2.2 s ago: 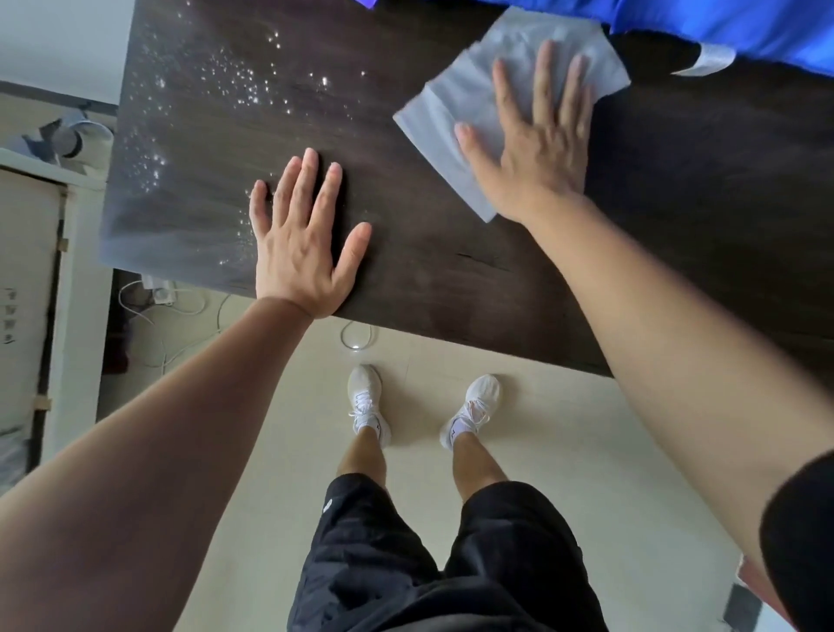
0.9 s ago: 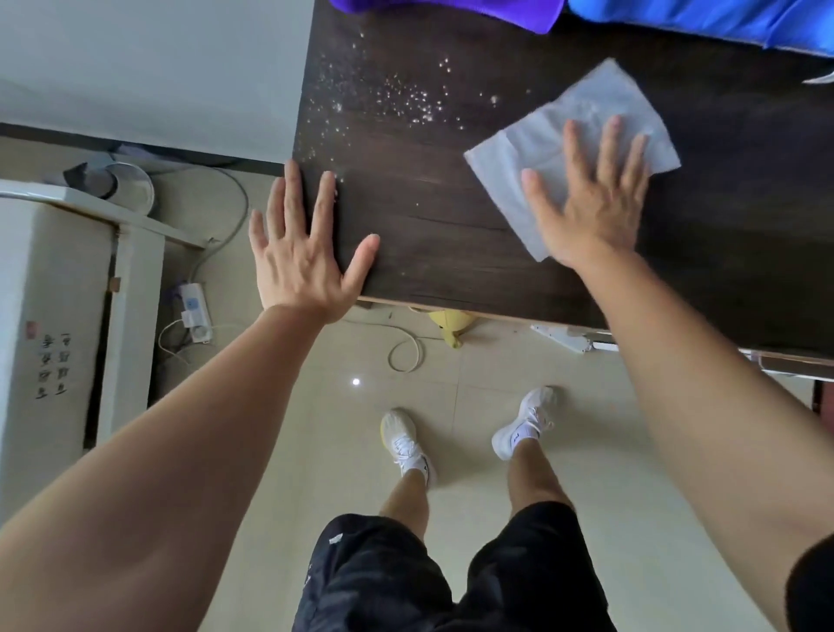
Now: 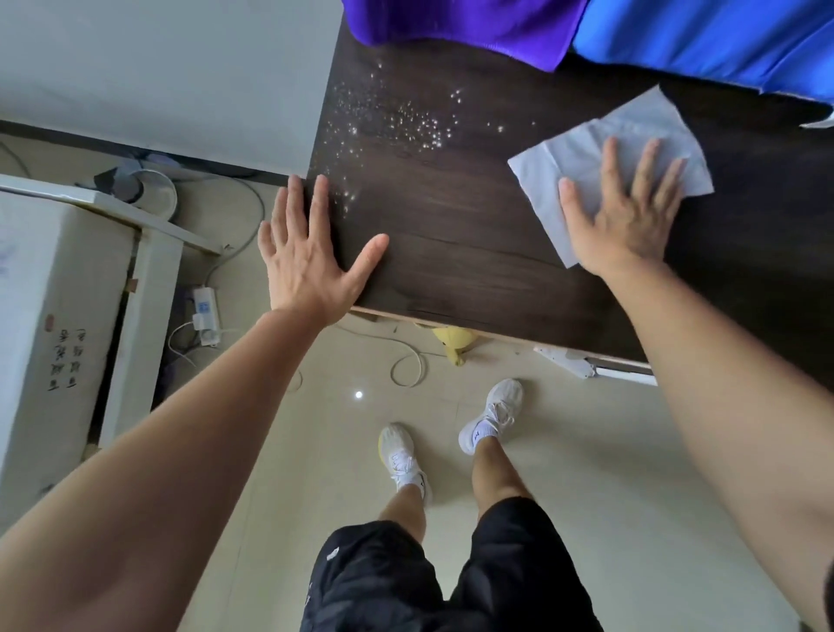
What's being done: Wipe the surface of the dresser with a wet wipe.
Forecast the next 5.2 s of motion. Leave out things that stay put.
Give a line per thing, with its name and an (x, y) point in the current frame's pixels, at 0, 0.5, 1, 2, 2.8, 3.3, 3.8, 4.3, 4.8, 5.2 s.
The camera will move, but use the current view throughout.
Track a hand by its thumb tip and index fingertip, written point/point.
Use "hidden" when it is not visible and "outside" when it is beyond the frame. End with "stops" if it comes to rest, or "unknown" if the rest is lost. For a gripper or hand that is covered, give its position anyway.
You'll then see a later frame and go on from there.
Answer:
white wet wipe: (610, 172) (430, 126) (396, 102) (372, 165) (350, 175) (436, 124) (443, 239) (355, 216) (743, 319) outside
left hand: (379, 232)/(316, 178) (386, 221)/(323, 176) (387, 224)/(316, 172) (306, 214)/(257, 177) (317, 272)/(257, 218) (326, 249)/(290, 195) (308, 188)/(275, 151) (311, 184)/(262, 124) (553, 271)/(548, 204) (809, 345)/(814, 279)
right hand: (564, 183)/(614, 143) (400, 155)/(419, 95) (377, 121)/(378, 59) (334, 200)/(364, 138) (317, 215)/(331, 151) (392, 140)/(435, 90) (420, 289)/(435, 225) (300, 260)/(330, 198) (689, 330)/(753, 296) outside

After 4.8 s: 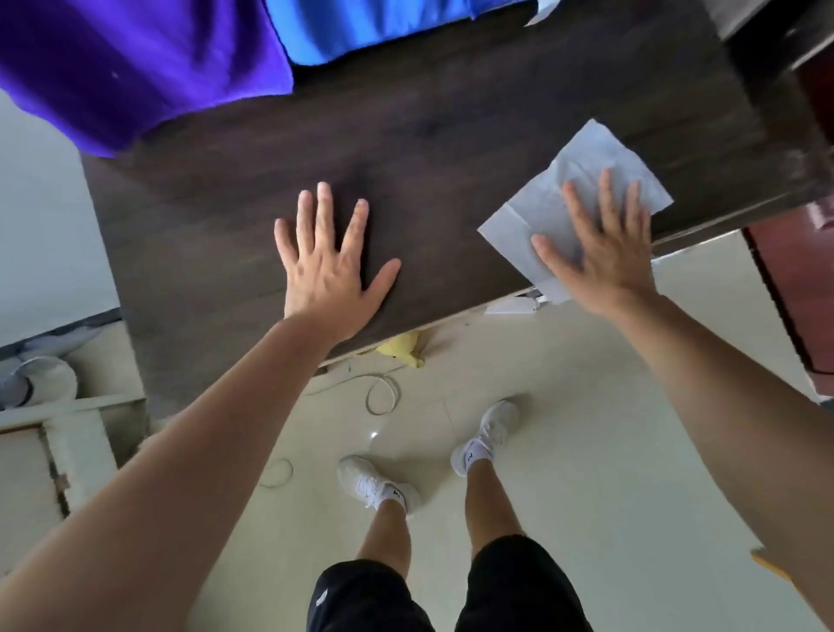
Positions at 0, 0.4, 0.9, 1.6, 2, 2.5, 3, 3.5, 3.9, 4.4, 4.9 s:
white wet wipe: (573, 208) (722, 166) (724, 151) (756, 169) outside (814, 150) (763, 130) (773, 169) (727, 102) (746, 117) (732, 124)
left hand: (392, 260)/(356, 204) (636, 199)/(612, 143) (680, 163)/(649, 116) (674, 166)/(645, 119) (812, 130)/(765, 91) (771, 197)/(737, 176) (753, 208)/(706, 184) stops
right hand: (538, 242)/(572, 184) (708, 172)/(744, 132) (714, 172)/(735, 124) (779, 166)/(780, 160) outside (825, 164)/(812, 138) (764, 157)/(744, 124) (785, 210)/(758, 168) (729, 127)/(712, 89) (748, 148)/(730, 107) (738, 157)/(714, 119)

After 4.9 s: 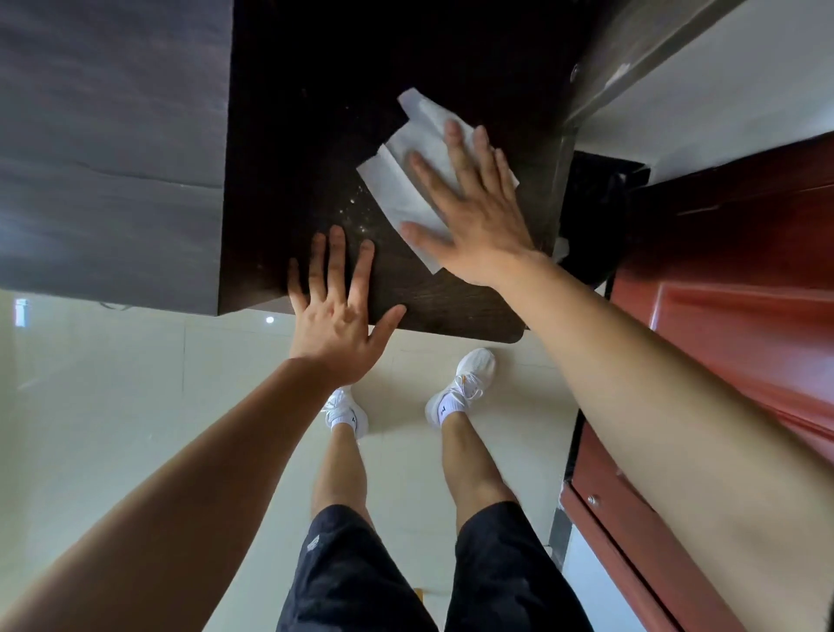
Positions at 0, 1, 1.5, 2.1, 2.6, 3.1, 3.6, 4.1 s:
white wet wipe: (430, 176) (442, 53) (378, 136) (414, 157) (358, 208) (459, 285) (344, 199) (400, 260)
left hand: (396, 305)/(360, 243) (398, 302)/(363, 242) (396, 305)/(362, 245) (359, 339)/(345, 290) (306, 358)/(290, 309) (314, 352)/(293, 306) (301, 356)/(290, 307) (306, 357)/(292, 305)
right hand: (406, 228)/(418, 155) (402, 68)/(440, 4) (369, 177)/(358, 118) (392, 197)/(396, 140) (336, 251)/(334, 191) (448, 330)/(453, 279) (310, 242)/(308, 182) (375, 305)/(383, 256)

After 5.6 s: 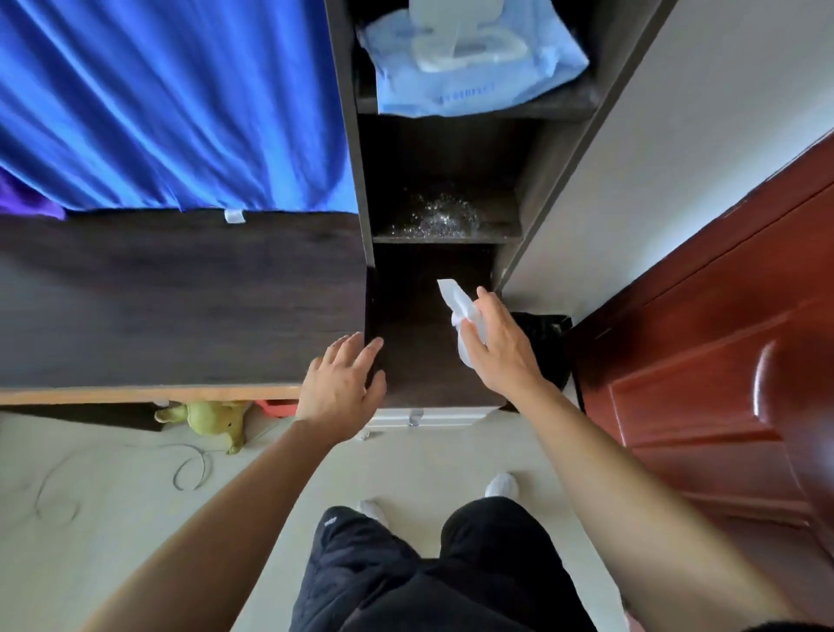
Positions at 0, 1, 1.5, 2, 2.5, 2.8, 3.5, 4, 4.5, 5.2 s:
white wet wipe: (463, 319) (465, 204) (439, 186) (458, 180) (481, 190) (478, 183) (411, 203) (434, 192) (411, 195) (455, 191)
left hand: (379, 367)/(375, 335) (404, 266)/(393, 236) (398, 269)/(389, 236) (402, 274)/(389, 233) (400, 275)/(390, 233) (399, 277)/(390, 232) (374, 324)/(361, 288) stops
right hand: (465, 317)/(476, 293) (446, 248)/(451, 214) (425, 216)/(416, 195) (436, 205)/(433, 185) (466, 217)/(463, 202) (457, 211)/(455, 195) (410, 248)/(390, 224) (414, 227)/(413, 217) (393, 217)/(395, 206) (429, 212)/(440, 199)

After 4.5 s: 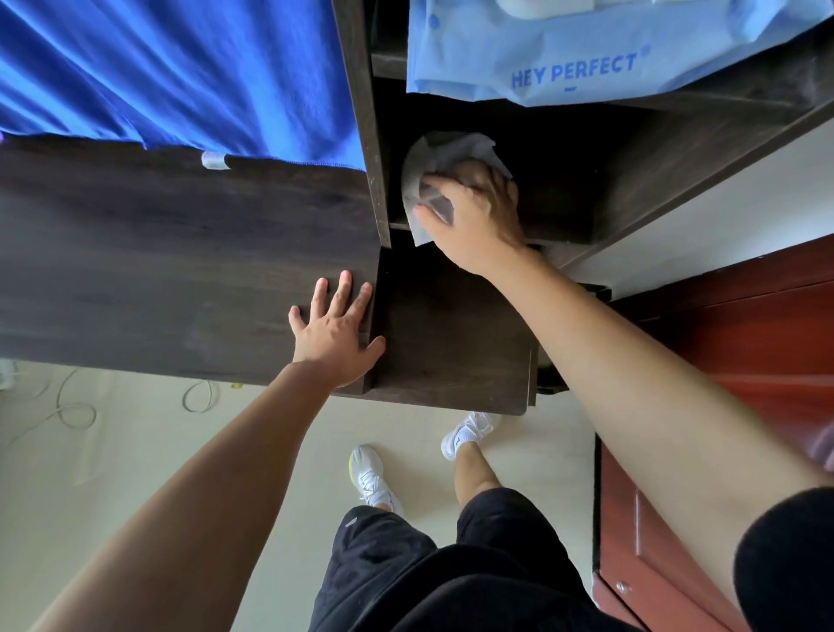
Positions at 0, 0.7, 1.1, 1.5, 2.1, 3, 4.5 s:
white wet wipe: (450, 180) (510, 174) (484, 186) (517, 186) (449, 187) (482, 204) (619, 347)
left hand: (383, 334)/(365, 281) (383, 334)/(366, 281) (383, 336)/(366, 280) (384, 336)/(368, 279) (385, 328)/(368, 280) (380, 325)/(367, 282) (560, 360)/(537, 333)
right hand: (421, 209)/(425, 186) (470, 200)/(488, 175) (436, 209)/(453, 184) (471, 208)/(491, 169) (406, 230)/(413, 202) (465, 221)/(465, 208) (659, 348)/(674, 329)

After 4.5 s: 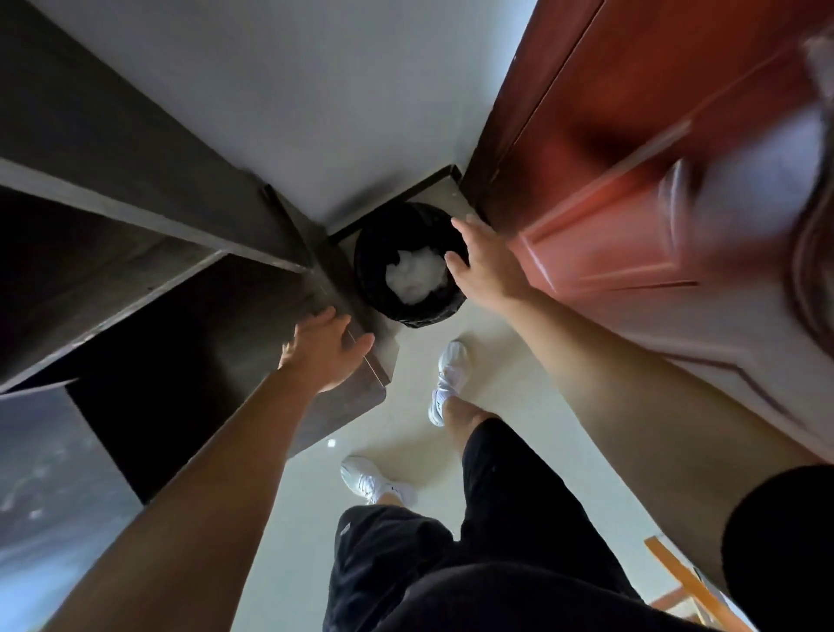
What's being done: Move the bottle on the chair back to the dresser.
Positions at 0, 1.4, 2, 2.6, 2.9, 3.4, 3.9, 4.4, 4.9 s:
left hand: (367, 332)/(343, 312) outside outside outside outside outside outside unknown
right hand: (449, 251)/(458, 216) outside outside outside outside outside outside unknown

